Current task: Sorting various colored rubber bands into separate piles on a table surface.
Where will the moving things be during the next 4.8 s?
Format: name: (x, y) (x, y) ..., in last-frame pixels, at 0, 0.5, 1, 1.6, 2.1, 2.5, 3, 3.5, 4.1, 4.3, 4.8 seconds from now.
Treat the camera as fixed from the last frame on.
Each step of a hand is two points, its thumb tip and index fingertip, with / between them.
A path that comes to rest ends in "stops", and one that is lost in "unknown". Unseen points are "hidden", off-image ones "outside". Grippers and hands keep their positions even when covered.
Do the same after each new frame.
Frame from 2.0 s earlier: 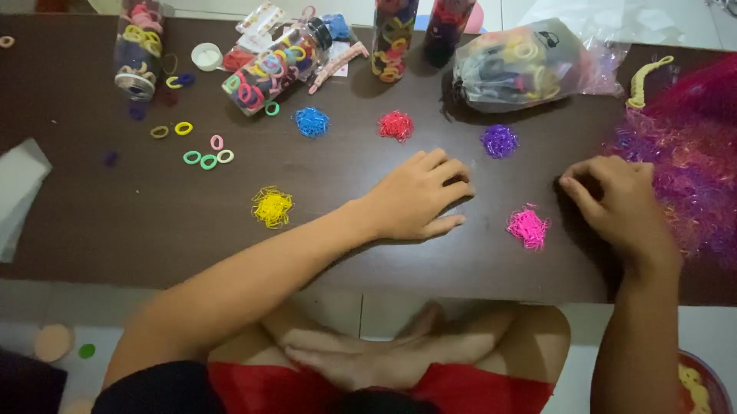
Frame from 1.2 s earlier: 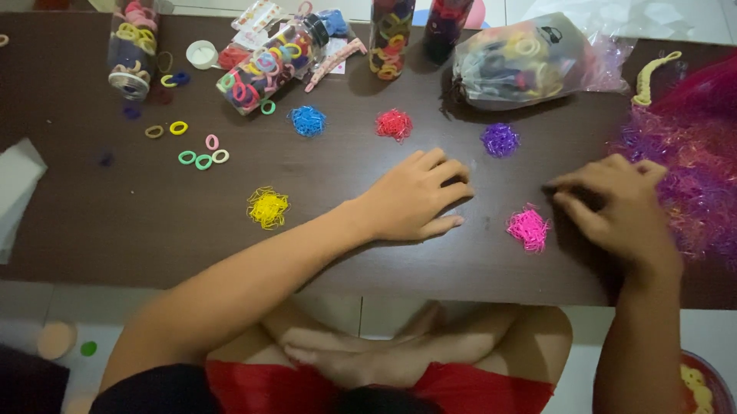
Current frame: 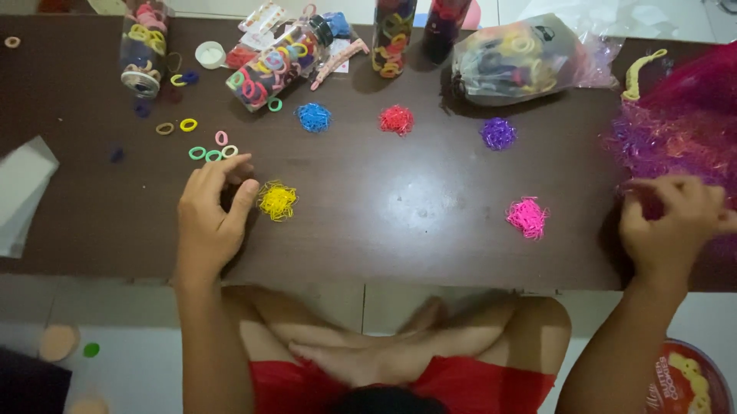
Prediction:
left hand: (252, 187)/(248, 159) (268, 186)/(256, 165) stops
right hand: (635, 197)/(634, 189) (655, 144)/(654, 133) (629, 142)/(643, 125) (597, 149)/(601, 145) (633, 143)/(634, 135) (657, 153)/(643, 134) (616, 135)/(618, 129) (612, 140)/(625, 124) (616, 136)/(624, 131) (618, 134)/(625, 126) (620, 137)/(621, 133)

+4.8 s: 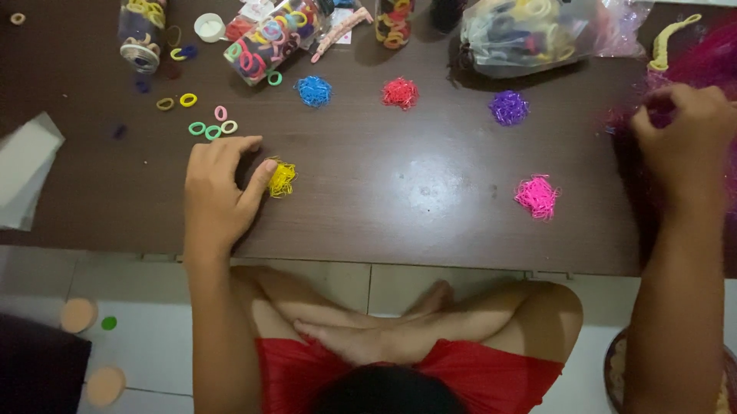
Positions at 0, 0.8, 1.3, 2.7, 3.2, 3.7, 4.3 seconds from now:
left hand: (272, 166)/(258, 144) (270, 166)/(252, 136) (419, 229)/(415, 219) (328, 171)/(322, 150) (326, 182)/(312, 149) (313, 211)/(291, 172) (311, 191)/(300, 160)
right hand: (653, 110)/(654, 106) (660, 103)/(656, 76) (419, 226)/(428, 225) unknown

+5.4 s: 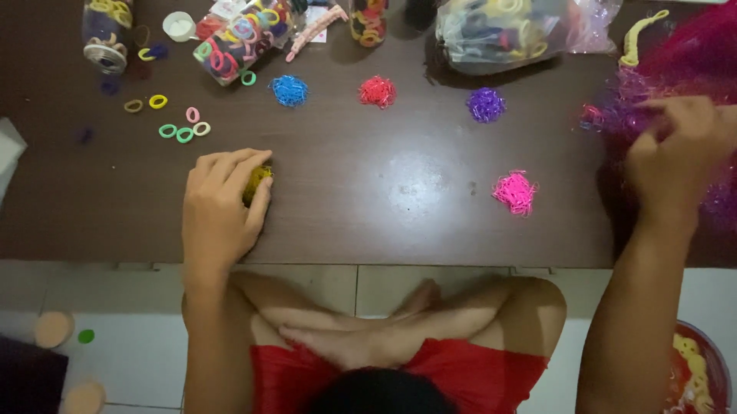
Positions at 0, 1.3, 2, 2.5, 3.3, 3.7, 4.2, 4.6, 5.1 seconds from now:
small blue rubber band: hidden (519, 146) (517, 149) (506, 143) (480, 110) hidden hidden hidden hidden
left hand: (266, 182)/(267, 153) (506, 151)/(494, 133) (505, 149)/(498, 147) (497, 148)/(497, 144) (468, 148)/(461, 146) (472, 152)/(470, 140) (412, 66)/(407, 67) (365, 53)/(361, 55) (318, 80)/(316, 82)
right hand: (664, 133)/(641, 110) (527, 131)/(531, 139) (528, 130)/(534, 142) (518, 144)/(518, 140) (490, 113)/(490, 110) (305, 80)/(310, 79) (508, 20)/outside (568, 70)/(572, 56) (554, 74)/(555, 61)

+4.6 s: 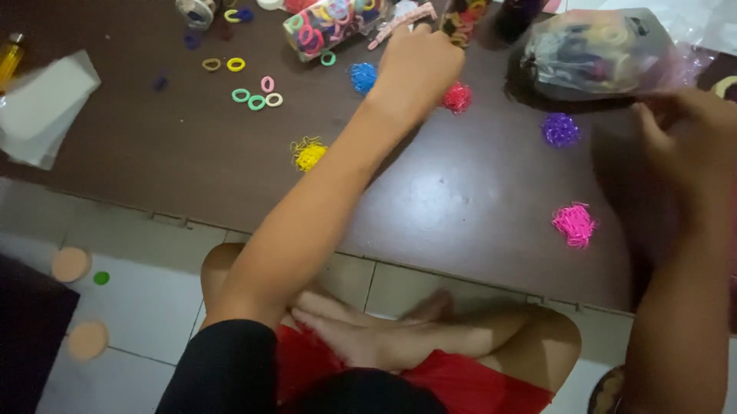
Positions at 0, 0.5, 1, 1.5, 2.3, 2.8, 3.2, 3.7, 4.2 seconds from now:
left hand: (445, 56)/(440, 57) (393, 73)/(388, 75) (356, 43)/(349, 43) (374, 36)/(371, 27) (522, 196)/(524, 179) stops
right hand: (643, 113)/(650, 100) (630, 114)/(635, 101) (640, 119)/(648, 103) (682, 155)/(682, 139) (682, 176)/(688, 157) (667, 165)/(675, 156) (652, 171)/(659, 160) (640, 158)/(640, 142) (613, 138)/(609, 122)

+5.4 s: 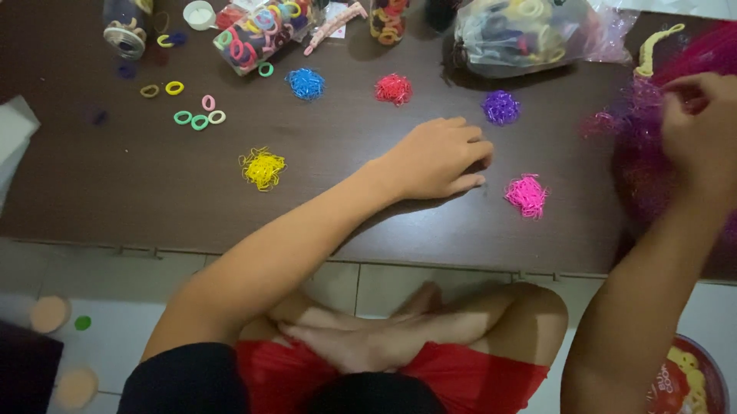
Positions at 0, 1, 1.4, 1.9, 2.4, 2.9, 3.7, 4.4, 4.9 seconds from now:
right hand: (675, 101)/(672, 89) (709, 235)/(699, 216) (631, 215)/(638, 189) (675, 183)/(669, 152) (615, 191)/(615, 156) (621, 146)/(628, 141) (640, 146)/(644, 144) (614, 139)/(645, 137) (629, 133)/(648, 135)

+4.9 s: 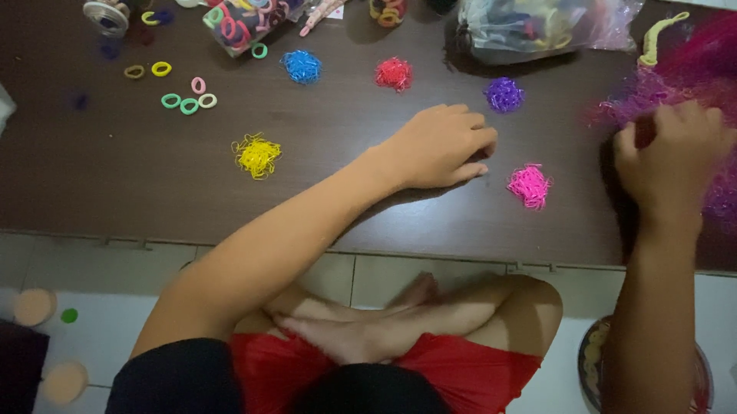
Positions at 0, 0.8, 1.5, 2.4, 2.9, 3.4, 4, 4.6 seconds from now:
small yellow rubber band: hidden (576, 153) (576, 153) (576, 153) hidden hidden (571, 151) (534, 168)
left hand: (481, 168)/(481, 150) (481, 167)/(480, 149) (480, 168)/(481, 149) (481, 169)/(482, 150) (480, 169)/(480, 151) (480, 170)/(480, 152) (480, 169)/(482, 150) (517, 168)/(520, 151)
right hand: (632, 125)/(650, 127) (606, 151)/(600, 143) (616, 143)/(618, 142) (614, 143)/(618, 136) (584, 129)/(602, 134) (560, 170)/(565, 160) (575, 149)/(582, 145) (542, 157)/(542, 170)

